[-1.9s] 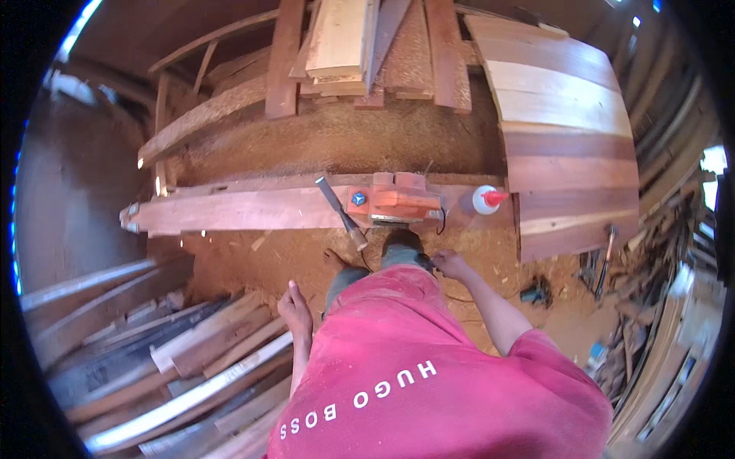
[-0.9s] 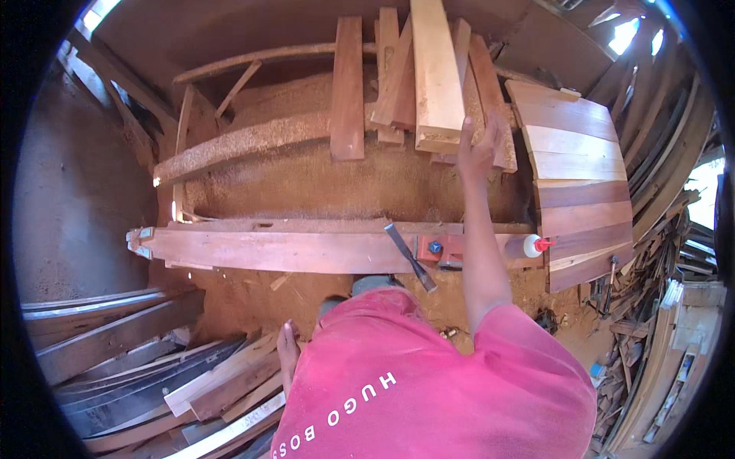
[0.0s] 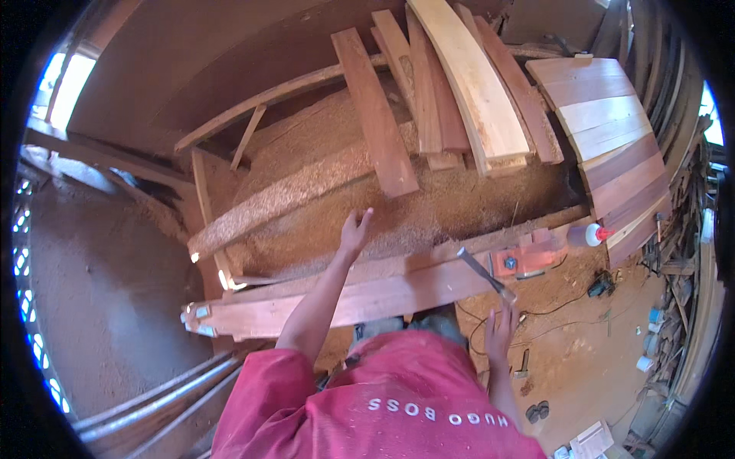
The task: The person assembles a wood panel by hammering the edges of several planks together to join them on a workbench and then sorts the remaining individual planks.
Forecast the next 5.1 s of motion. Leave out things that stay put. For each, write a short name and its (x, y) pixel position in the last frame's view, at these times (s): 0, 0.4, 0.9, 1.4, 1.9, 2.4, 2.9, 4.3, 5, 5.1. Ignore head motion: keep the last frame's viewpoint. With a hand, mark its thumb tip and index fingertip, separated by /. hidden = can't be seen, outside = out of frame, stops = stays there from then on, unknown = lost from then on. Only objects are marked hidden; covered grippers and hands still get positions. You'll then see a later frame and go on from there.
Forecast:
narrow reddish-brown plank: (376, 109) (368, 107) (332, 133) (255, 147) (267, 133) stops
stack of pale planks: (473, 83) (473, 83) (473, 83) (473, 83) (470, 72) (477, 123) (431, 146) (350, 125) stops
left hand: (373, 212)/(368, 217) (383, 163)/(388, 176) (336, 197)/(346, 209) (261, 207)/(251, 213) (399, 184)/(399, 182) (451, 134)/(461, 148) (422, 174)/(439, 179) (365, 170)/(345, 156) unknown
right hand: (493, 314)/(503, 302) (471, 397)/(482, 393) (468, 367)/(476, 362) (474, 302)/(477, 298) (507, 147)/(505, 164) (512, 237)/(517, 238) (493, 280)/(497, 268) (546, 158)/(545, 165) (538, 165)/(525, 173) (532, 163)/(517, 171)

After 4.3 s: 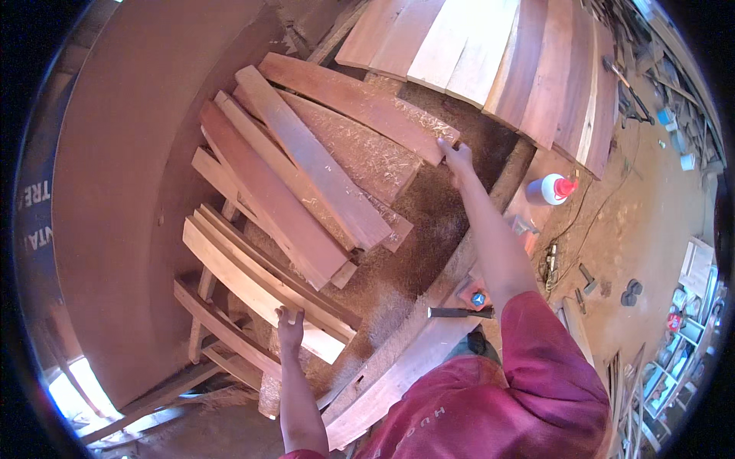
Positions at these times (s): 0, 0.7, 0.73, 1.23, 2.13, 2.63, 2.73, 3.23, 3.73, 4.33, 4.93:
pinkish-red plank: (350, 149) (350, 149) (350, 149) (350, 149) (348, 148) (346, 149) (349, 146) (341, 144) (371, 156) (402, 215) (527, 248)
single pale plank: (370, 135) (370, 135) (370, 135) (348, 120) (335, 130) stops
right hand: (435, 141)/(442, 142) (434, 156)/(431, 166) (426, 162)/(422, 174) (406, 153)/(404, 157) (396, 182)/(401, 185) (376, 189)/(408, 181) (376, 187)/(407, 182) (386, 189)/(406, 181) (471, 226)/(493, 201) (492, 298)/(507, 277) unknown

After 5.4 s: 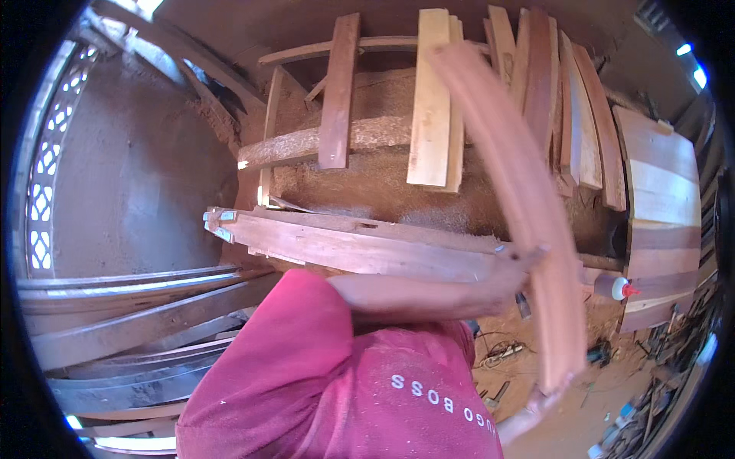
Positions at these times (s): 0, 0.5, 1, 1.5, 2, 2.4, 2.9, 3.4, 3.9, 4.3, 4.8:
pinkish-red plank: (528, 201) (394, 241) (401, 145) (381, 90) stops
wide reddish-brown plank: (602, 124) (602, 124) (602, 124) (602, 124) (602, 124) (603, 131) (610, 133) (618, 181) (604, 211) (548, 160) (412, 158)
left hand: (546, 250)/(547, 255) (377, 242)/(385, 245) (373, 132)/(378, 141) (300, 244)/(299, 235) (351, 261)/(355, 259) (392, 261)/(386, 260) (426, 252)/(419, 256) (605, 165)/(589, 171) (606, 232)/(596, 219) (556, 194)/(552, 170) (395, 159)/(405, 155)
right hand: (568, 377)/(572, 368) (480, 321)/(490, 298) (420, 257)/(416, 248) (355, 156)/(359, 156) (502, 219)/(480, 226) (618, 206)/(609, 213) (617, 193)/(616, 198) (605, 264)/(619, 258) (573, 323)/(588, 318) (539, 317)/(568, 293) (418, 272)/(456, 247)

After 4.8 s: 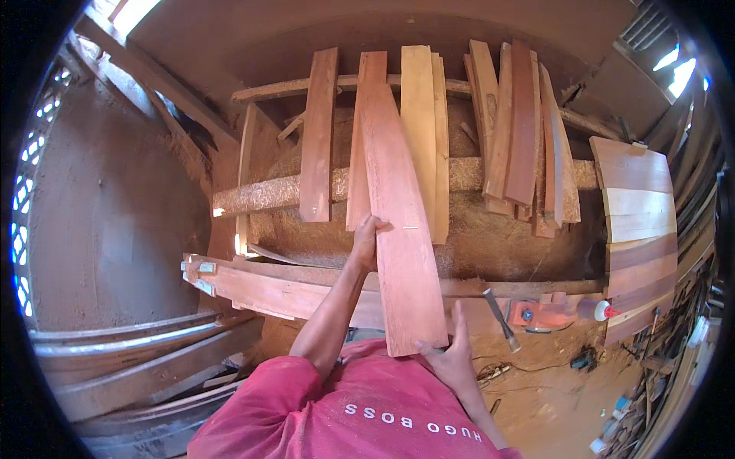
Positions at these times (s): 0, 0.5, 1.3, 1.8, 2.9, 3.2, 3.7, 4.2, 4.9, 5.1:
narrow reddish-brown plank: (318, 132) (318, 132) (318, 136) (321, 132) (339, 124) stops
wide reddish-brown plank: (402, 218) (375, 186) (366, 133) stops
single pale plank: (565, 155) (565, 155) (565, 155) (565, 155) (565, 155) (565, 155) (565, 155) (565, 155) (565, 163) (585, 152)
greyish-brown plank: (552, 143) (552, 143) (552, 143) (552, 143) (552, 143) (552, 143) (552, 143) (556, 158) (567, 155) (567, 155)
left hand: (386, 222)/(395, 216) (339, 178)/(354, 179) (301, 214)/(293, 218) (319, 201)/(312, 199) (386, 259)/(386, 238) (380, 317)/(377, 309) (402, 368)/(400, 368) (433, 355)/(428, 355) (436, 344)/(432, 346) (435, 341)/(431, 343)
right hand: (421, 339)/(454, 309) (386, 282)/(385, 277) (429, 323)/(438, 313) (456, 361)/(460, 361) (449, 339)/(455, 332) (470, 305)/(475, 295) (512, 239)/(509, 238) (527, 230)/(522, 229) (570, 203)/(565, 204) (579, 201)/(588, 197)

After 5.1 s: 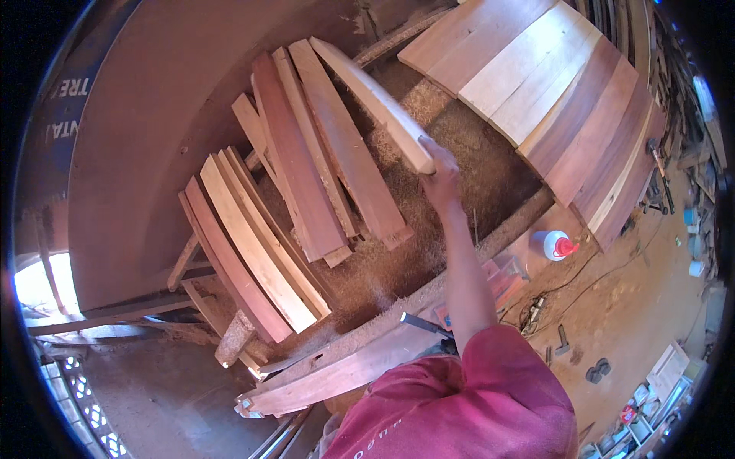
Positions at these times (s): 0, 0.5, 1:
single pale plank: (377, 103) (400, 117) (397, 115)
left hand: (345, 409)/(352, 406) (347, 409)/(356, 405) (356, 444)/(366, 436)
right hand: (416, 163)/(426, 144) (452, 191)/(438, 172) (458, 180)/(472, 160)

